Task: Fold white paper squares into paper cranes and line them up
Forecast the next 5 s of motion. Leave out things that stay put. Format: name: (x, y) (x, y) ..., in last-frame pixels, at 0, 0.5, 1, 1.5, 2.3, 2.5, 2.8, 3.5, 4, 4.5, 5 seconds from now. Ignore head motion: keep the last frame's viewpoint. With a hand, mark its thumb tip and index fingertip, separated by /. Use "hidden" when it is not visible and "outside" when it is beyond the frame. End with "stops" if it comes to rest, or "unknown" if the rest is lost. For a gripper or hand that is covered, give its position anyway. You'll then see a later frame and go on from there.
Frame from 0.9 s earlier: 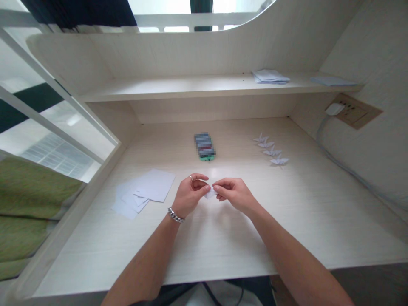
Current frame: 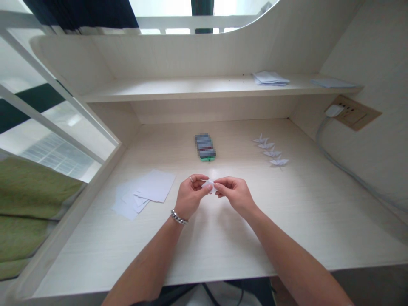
left hand: (214, 187)/(208, 180) (212, 187)/(206, 179) (212, 187)/(206, 179) (215, 189)/(209, 182) (217, 192)/(212, 183) (213, 188)/(208, 180) (214, 186)/(211, 188) stops
right hand: (214, 185)/(213, 186) (214, 185)/(218, 192) (215, 187)/(217, 195) (214, 187)/(216, 193) (215, 186)/(215, 191) (215, 188)/(215, 193) (214, 187)/(215, 192) (216, 183)/(216, 191) stops

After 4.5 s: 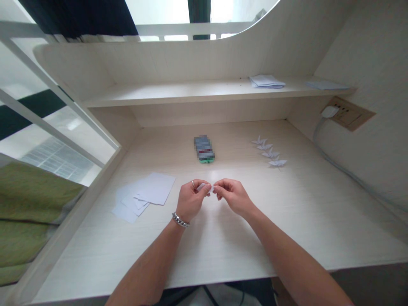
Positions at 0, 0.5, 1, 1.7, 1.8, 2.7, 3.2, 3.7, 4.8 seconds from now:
partly folded white paper: (210, 188) (209, 187) (210, 190) (209, 190) (209, 190) (202, 187) (207, 186) (213, 196) (218, 190)
left hand: (211, 185)/(210, 187) (211, 185)/(210, 187) (213, 186)/(211, 189) (213, 186)/(211, 190) (212, 186)/(211, 190) (205, 183)/(203, 186) (208, 182)/(206, 185) (214, 192)/(215, 195) (213, 194)/(214, 196)
right hand: (213, 188)/(212, 191) (214, 185)/(214, 190) (214, 188)/(213, 192) (213, 189)/(214, 194) (214, 189)/(214, 193) (218, 191)/(217, 193) (216, 187)/(216, 190) (217, 187)/(218, 191) (223, 182)/(223, 186)

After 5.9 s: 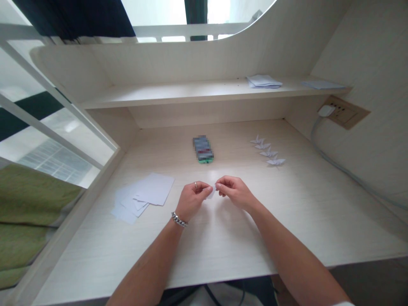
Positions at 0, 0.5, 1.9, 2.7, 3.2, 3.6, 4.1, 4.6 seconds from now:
partly folded white paper: (212, 190) (214, 186) (214, 185) (215, 192) (212, 182) (211, 180) (214, 184) (210, 188)
left hand: (213, 188)/(212, 191) (212, 187)/(214, 184) (215, 187)/(213, 185) (213, 189)/(211, 186) (209, 188)/(205, 185) (208, 185)/(204, 183) (209, 189)/(209, 181) (207, 188)/(211, 181)
right hand: (217, 186)/(216, 189) (219, 178)/(216, 179) (218, 180)/(216, 185) (215, 185)/(213, 185) (214, 184)/(217, 178) (214, 186)/(213, 187) (218, 182)/(219, 185) (212, 193)/(209, 191)

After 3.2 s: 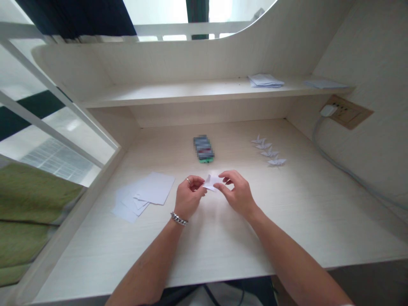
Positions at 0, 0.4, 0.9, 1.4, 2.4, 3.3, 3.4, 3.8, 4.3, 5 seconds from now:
left hand: (209, 187)/(205, 184) (209, 184)/(204, 183) (210, 188)/(209, 181) (207, 188)/(211, 180) (209, 178)/(214, 188) (206, 189)/(211, 182) (206, 189)/(211, 181) (213, 187)/(214, 181) (211, 181)/(210, 179) (213, 183)/(213, 181)
right hand: (215, 184)/(217, 178) (214, 185)/(213, 187) (219, 182)/(219, 184) (213, 192)/(209, 190) (214, 184)/(214, 186) (221, 184)/(212, 182) (221, 184)/(213, 180) (219, 180)/(214, 177) (213, 185)/(212, 182) (212, 187)/(209, 183)

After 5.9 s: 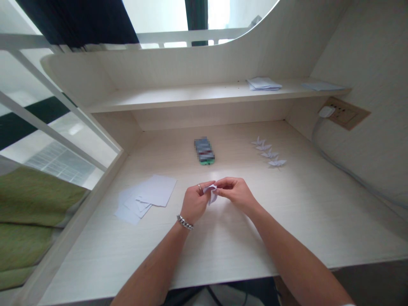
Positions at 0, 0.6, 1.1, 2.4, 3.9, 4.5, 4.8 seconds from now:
partly folded white paper: (211, 192) (212, 191) (211, 191) (212, 192) (216, 185) (218, 188) (218, 187)
right hand: (214, 192)/(213, 187) (216, 190)/(216, 186) (215, 188)/(214, 185) stops

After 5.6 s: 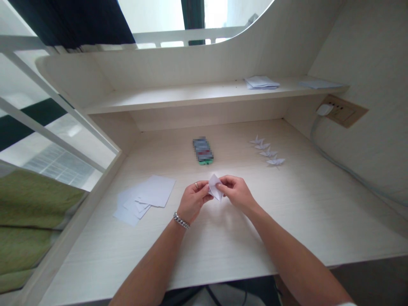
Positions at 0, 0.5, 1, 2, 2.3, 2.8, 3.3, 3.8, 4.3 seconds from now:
partly folded white paper: (215, 187) (214, 189) (214, 189) (215, 202) (216, 201) (216, 203) (216, 203) (215, 200) (212, 189)
left hand: (213, 186)/(213, 185) (214, 187)/(213, 186) (214, 187)/(214, 187) (219, 199)/(216, 202) (218, 198)/(215, 201) (218, 197)/(217, 200) (218, 196)/(215, 201) (217, 194)/(215, 198) (214, 190)/(210, 185)
right hand: (216, 185)/(213, 185) (215, 186)/(209, 185) (215, 187)/(211, 184) (216, 190)/(215, 184) (218, 184)/(217, 180) (214, 190)/(215, 184) (221, 177)/(221, 175) (218, 180)/(216, 178) (212, 187)/(211, 189)

